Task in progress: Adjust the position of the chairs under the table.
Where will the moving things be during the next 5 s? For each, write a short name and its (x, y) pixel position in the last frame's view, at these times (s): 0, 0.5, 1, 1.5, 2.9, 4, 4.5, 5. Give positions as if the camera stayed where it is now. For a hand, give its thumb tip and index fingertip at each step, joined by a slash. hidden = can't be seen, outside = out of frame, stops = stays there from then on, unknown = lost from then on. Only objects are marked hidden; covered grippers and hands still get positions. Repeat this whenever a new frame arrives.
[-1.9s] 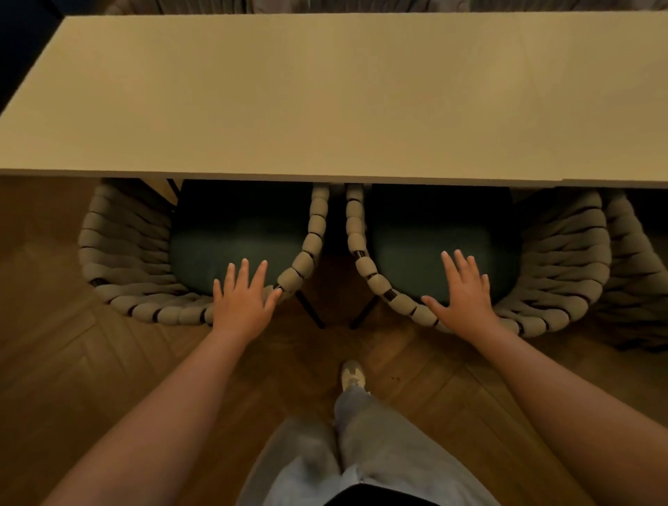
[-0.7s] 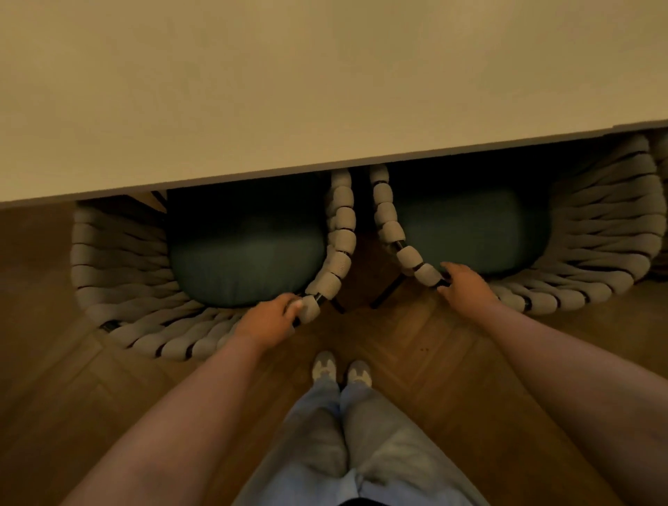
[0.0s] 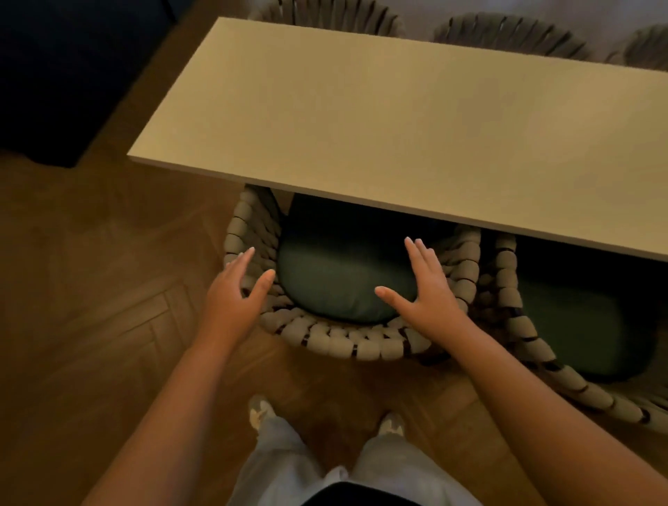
left hand: (271, 269)/(254, 244) (86, 228)/(82, 202) outside/(3, 100) (14, 43)/(25, 40) outside outside outside outside
right hand: (377, 285)/(408, 234) (168, 241)/(211, 191) (110, 142)/(142, 100) (110, 72)/(141, 45) outside outside outside outside

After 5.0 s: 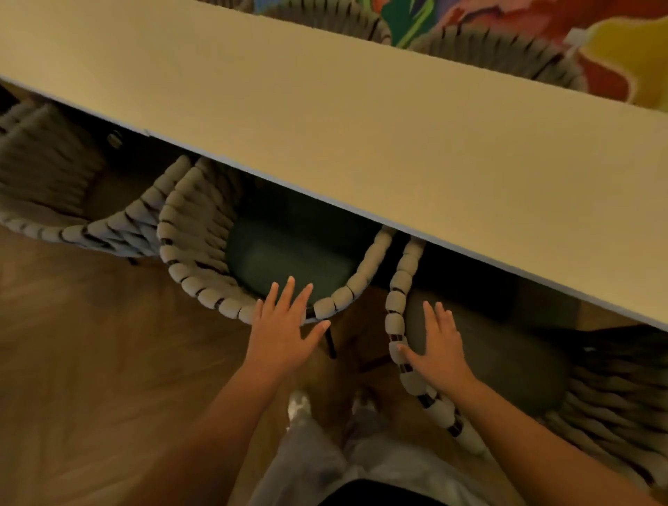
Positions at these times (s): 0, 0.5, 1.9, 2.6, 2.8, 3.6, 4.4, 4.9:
woven chair with green seat: (271, 242) (259, 240) (271, 251) (271, 251) (271, 251) (265, 250) (395, 288) (395, 288)
woven chair with grey seat: (89, 183) (89, 183) (89, 183) (89, 183) (89, 183) (73, 173) (88, 182) (88, 182)
left hand: (326, 319)/(309, 283) (340, 300)/(337, 261) (209, 263)/(209, 234) (91, 221)/(94, 194) (103, 208)/(104, 179) (109, 237)/(136, 213) outside/(1, 165) outside
right hand: (396, 340)/(428, 299) (374, 324)/(415, 298) (281, 293)/(308, 258) (151, 247)/(184, 220) (153, 231)/(185, 207) (174, 245)/(189, 245) (47, 205)/(74, 179) outside

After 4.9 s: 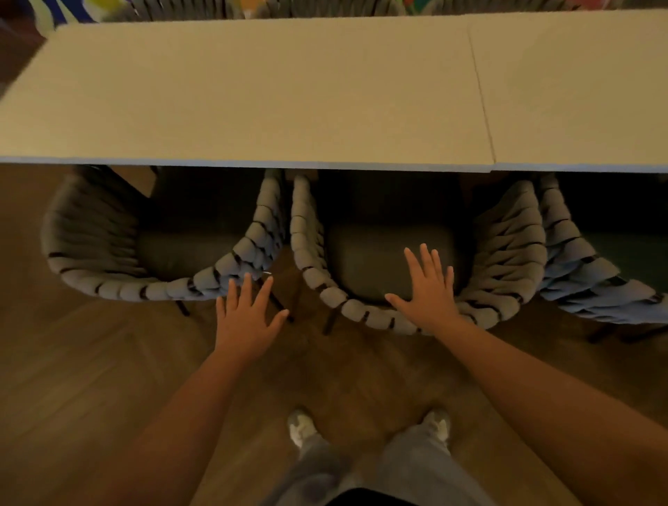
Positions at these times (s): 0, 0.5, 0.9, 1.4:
woven chair with grey seat: (169, 235) (169, 235) (169, 235) (178, 254)
left hand: (285, 307)/(268, 274) (213, 277)/(198, 244) (215, 283)/(211, 249) (218, 280)/(221, 264)
right hand: (387, 291)/(410, 247) (294, 270)/(318, 230) (288, 267)/(311, 233) (294, 264)/(311, 238)

